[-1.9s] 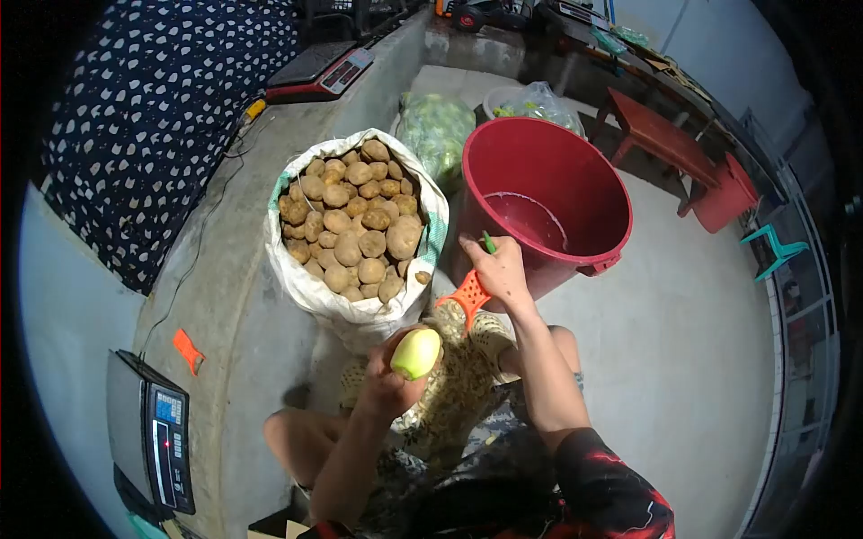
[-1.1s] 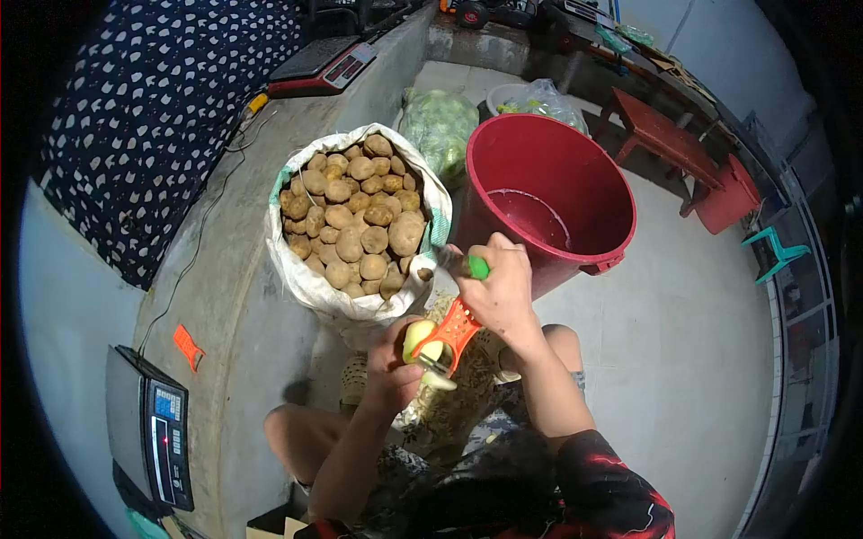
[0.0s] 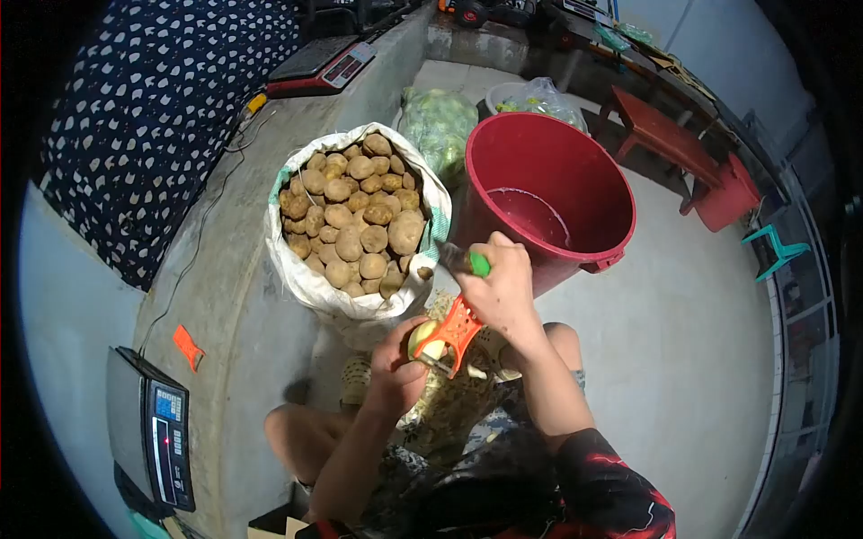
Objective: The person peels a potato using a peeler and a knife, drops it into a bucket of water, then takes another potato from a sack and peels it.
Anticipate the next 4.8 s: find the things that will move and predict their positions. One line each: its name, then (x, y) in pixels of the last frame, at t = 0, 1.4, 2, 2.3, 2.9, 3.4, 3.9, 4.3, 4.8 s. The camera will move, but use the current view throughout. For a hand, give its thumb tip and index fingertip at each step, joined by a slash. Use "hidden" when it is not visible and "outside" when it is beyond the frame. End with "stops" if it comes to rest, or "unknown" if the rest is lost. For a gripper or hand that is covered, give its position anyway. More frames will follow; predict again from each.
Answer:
potato: (426, 341) (422, 346) (411, 336) (407, 338) (415, 342) (417, 343) (409, 340) (392, 325) (541, 219)
orange peeler: (456, 330) (467, 300) (467, 299) (455, 312) (452, 323) (462, 295) (462, 297) (474, 292) (579, 278)
green-handled knife: (471, 261) (481, 242) (487, 240) (470, 248) (459, 259) (486, 239) (491, 240) (504, 233) (608, 233)
left hand: (417, 368)/(424, 318) (425, 362)/(422, 325) (409, 350)/(406, 317) (417, 349)/(405, 319) (424, 355)/(415, 324) (412, 350)/(418, 325) (386, 338)/(409, 323) (371, 316)/(409, 322) (554, 227)/(538, 207)
right hand: (452, 255)/(468, 271) (460, 249)/(469, 259) (465, 241)/(476, 256) (446, 254)/(460, 263) (443, 259)/(458, 264) (463, 250)/(470, 257) (460, 232)/(476, 253) (474, 228)/(490, 258) (589, 217)/(580, 241)

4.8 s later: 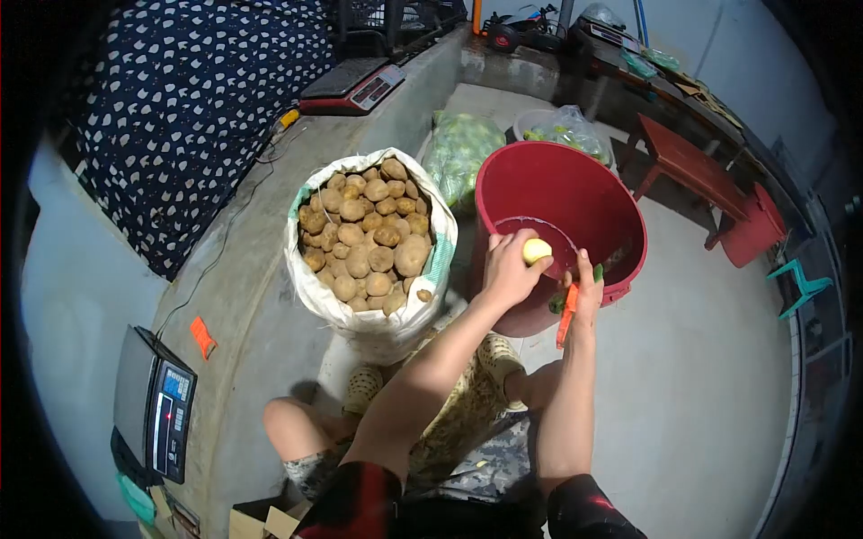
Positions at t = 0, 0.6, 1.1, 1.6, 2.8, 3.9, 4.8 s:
potato: (417, 224) (418, 214) (420, 207) (416, 305) (390, 322) stops
orange peeler: (568, 313) (580, 310) (556, 312) (497, 335) (439, 375) (424, 381) (425, 384)
green-handled knife: (601, 268) (614, 266) (588, 268) (521, 287) (434, 318) (420, 331) (420, 332)
left hand: (548, 260)/(535, 239) (449, 206)/(442, 196) (427, 216)/(422, 206) (413, 314)/(421, 292) (393, 347)/(386, 306) (383, 328)/(378, 306) (387, 340)/(371, 300)
right hand: (582, 251)/(573, 275) (600, 247)/(592, 276) (572, 251)/(568, 282) (499, 276)/(505, 297) (428, 324)/(439, 333) (427, 337)/(430, 337) (422, 339)/(429, 338)

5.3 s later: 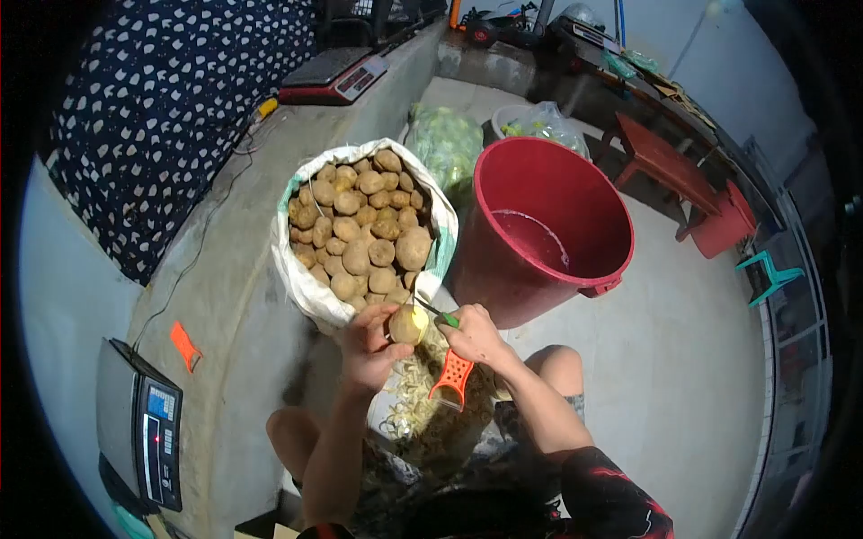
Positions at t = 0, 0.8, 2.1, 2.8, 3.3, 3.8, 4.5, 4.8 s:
potato: (409, 325) (421, 331) (441, 358) (438, 360) (436, 354) stops
orange peeler: (453, 376) (456, 317) (465, 317) (466, 315) (473, 322) (465, 339) (462, 336) (468, 324)
green-handled knife: (441, 315) (486, 265) (474, 259) (477, 261) (489, 261) (481, 278) (480, 272) (487, 264)
left hand: (410, 348)/(393, 305) (427, 348)/(417, 313) (429, 379)/(434, 338) (438, 378)/(437, 334) (436, 378)/(432, 333) (436, 374)/(432, 328) (432, 370)/(429, 326) (431, 368)/(431, 324)
right hand: (443, 328)/(450, 333) (467, 261)/(470, 281) (467, 268)/(477, 277) (473, 260)/(483, 274) (477, 260)/(485, 280) (468, 280)/(477, 288) (468, 273)/(479, 285) (472, 273)/(477, 282)

